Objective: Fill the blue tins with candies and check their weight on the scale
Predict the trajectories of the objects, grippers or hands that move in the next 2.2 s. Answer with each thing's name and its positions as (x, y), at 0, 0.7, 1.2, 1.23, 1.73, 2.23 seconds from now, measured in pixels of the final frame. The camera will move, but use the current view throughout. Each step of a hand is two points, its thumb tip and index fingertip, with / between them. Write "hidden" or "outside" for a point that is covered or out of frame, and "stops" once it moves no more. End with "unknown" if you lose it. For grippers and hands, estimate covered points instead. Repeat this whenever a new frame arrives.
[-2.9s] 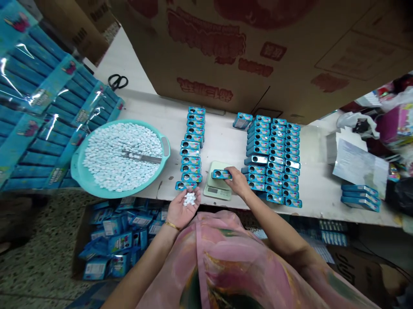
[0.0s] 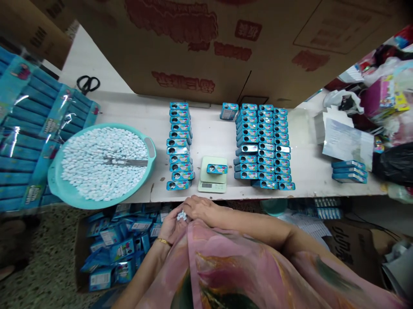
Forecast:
blue candy tin: (217, 169) (217, 169) (216, 169) (216, 169) (203, 113) (195, 110)
handful of white candies: (182, 216) (181, 201) (159, 200) (160, 200) (148, 203) (154, 200)
left hand: (184, 207)/(186, 204) (181, 195)/(183, 189) (158, 195)/(160, 188) (158, 195)/(160, 187) (145, 198)/(146, 189) (153, 194)/(153, 186)
right hand: (191, 214)/(187, 212) (225, 160)/(219, 159) (220, 175)/(218, 159) (220, 175)/(217, 159) (206, 116)/(205, 108) (232, 111)/(230, 105)

